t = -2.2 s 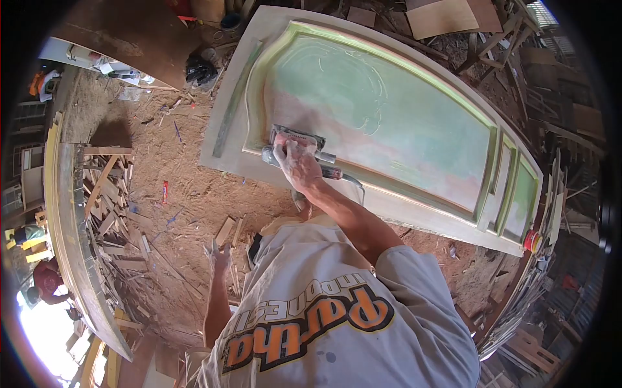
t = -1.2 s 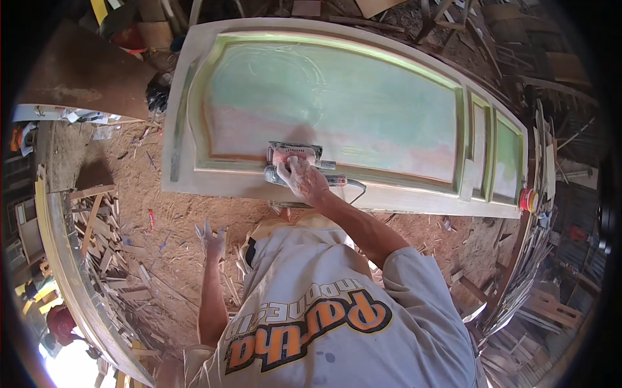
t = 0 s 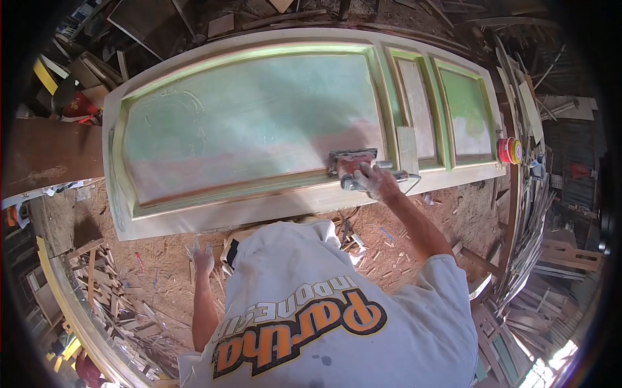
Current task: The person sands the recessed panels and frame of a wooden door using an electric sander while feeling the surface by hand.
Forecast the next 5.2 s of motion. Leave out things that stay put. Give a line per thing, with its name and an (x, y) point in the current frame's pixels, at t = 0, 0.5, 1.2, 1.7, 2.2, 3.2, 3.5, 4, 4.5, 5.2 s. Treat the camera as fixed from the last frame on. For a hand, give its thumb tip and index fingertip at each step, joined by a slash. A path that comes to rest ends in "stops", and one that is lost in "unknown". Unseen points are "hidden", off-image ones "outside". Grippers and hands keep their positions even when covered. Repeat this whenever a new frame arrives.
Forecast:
red and grey corded electric sander: (354, 165) (350, 165) (241, 181) (173, 196) (139, 204) (232, 184) (287, 173) (357, 163) (316, 156) (162, 189)
left hand: (211, 244)/(193, 237) (213, 245)/(195, 237) (188, 264)/(175, 261) (170, 275)/(161, 275) (173, 294)/(164, 294) (180, 256)/(168, 253) (195, 255)/(181, 252) (208, 250)/(193, 245) (208, 257)/(192, 253) (177, 267)/(166, 265)
right hand: (367, 186)/(356, 172) (364, 190)/(352, 172) (247, 201)/(236, 193) (176, 212)/(166, 202) (141, 219)/(132, 210) (238, 201)/(228, 191) (298, 190)/(286, 181) (374, 184)/(362, 168) (331, 167)/(321, 146) (174, 195)/(162, 173)

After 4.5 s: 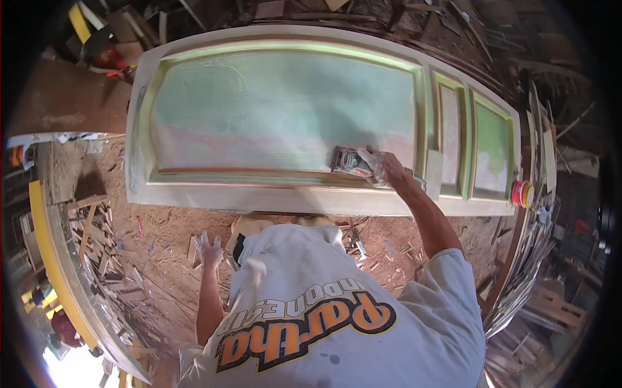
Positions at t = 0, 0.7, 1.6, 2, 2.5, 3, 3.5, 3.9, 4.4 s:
red and grey corded electric sander: (354, 162) (190, 160) (144, 167) (147, 159) (177, 166) (262, 156) (356, 154) (384, 157) (305, 158)
left hand: (220, 237)/(203, 230) (184, 240)/(171, 236) (182, 260)/(175, 260) (179, 254)/(169, 252) (185, 242)/(174, 238) (198, 212)/(181, 204) (213, 212)/(194, 203) (215, 218)/(196, 208) (228, 201)/(208, 185)
right hand: (366, 175)/(361, 153) (202, 168)/(193, 144) (149, 173)/(142, 154) (148, 160)/(143, 142) (182, 169)/(182, 154) (270, 167)/(275, 145) (356, 160)/(369, 147) (386, 157)/(395, 147) (307, 169)/(311, 150)

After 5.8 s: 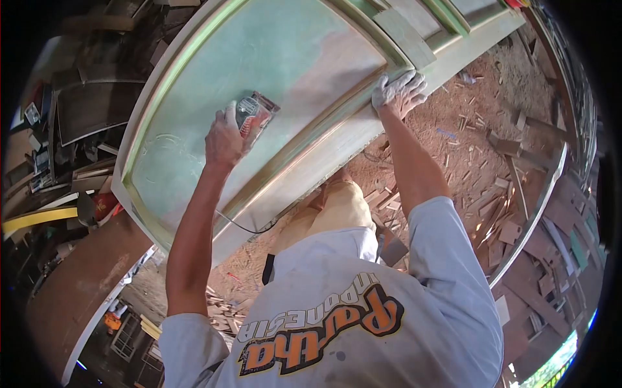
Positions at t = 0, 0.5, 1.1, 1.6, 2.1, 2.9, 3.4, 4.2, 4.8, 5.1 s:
red and grey corded electric sander: (253, 115) (281, 129) (253, 160) (270, 155) (281, 128) (279, 137) (288, 140) (298, 118) (241, 168) (278, 138)
left hand: (255, 122)/(233, 101) (278, 141)/(274, 106) (249, 176)/(244, 149) (261, 174)/(261, 142) (273, 144)/(273, 110) (272, 153)/(272, 120) (281, 157)/(278, 123) (293, 132)/(295, 97) (234, 187)/(232, 159) (270, 160)/(272, 127)

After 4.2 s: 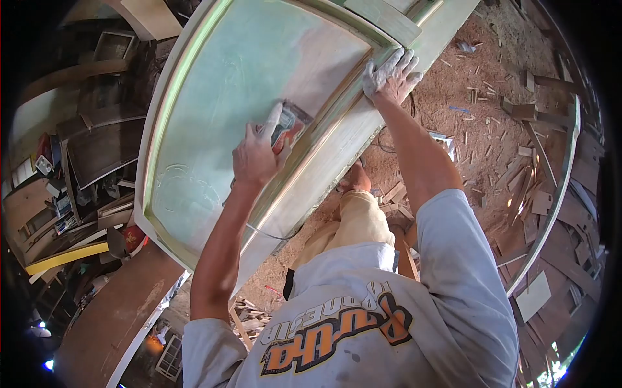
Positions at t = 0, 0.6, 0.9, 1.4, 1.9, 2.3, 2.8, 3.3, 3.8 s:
red and grey corded electric sander: (287, 127) (246, 187) (273, 151) (288, 101) (241, 182) (217, 156) (225, 134) (223, 159) (223, 168)
left hand: (285, 142)/(278, 106) (243, 207)/(234, 180) (269, 174)/(263, 142) (288, 113)/(278, 78) (242, 196)/(223, 172) (219, 159)/(190, 144) (211, 118)/(199, 130) (219, 150)/(233, 145) (214, 154)/(211, 170)

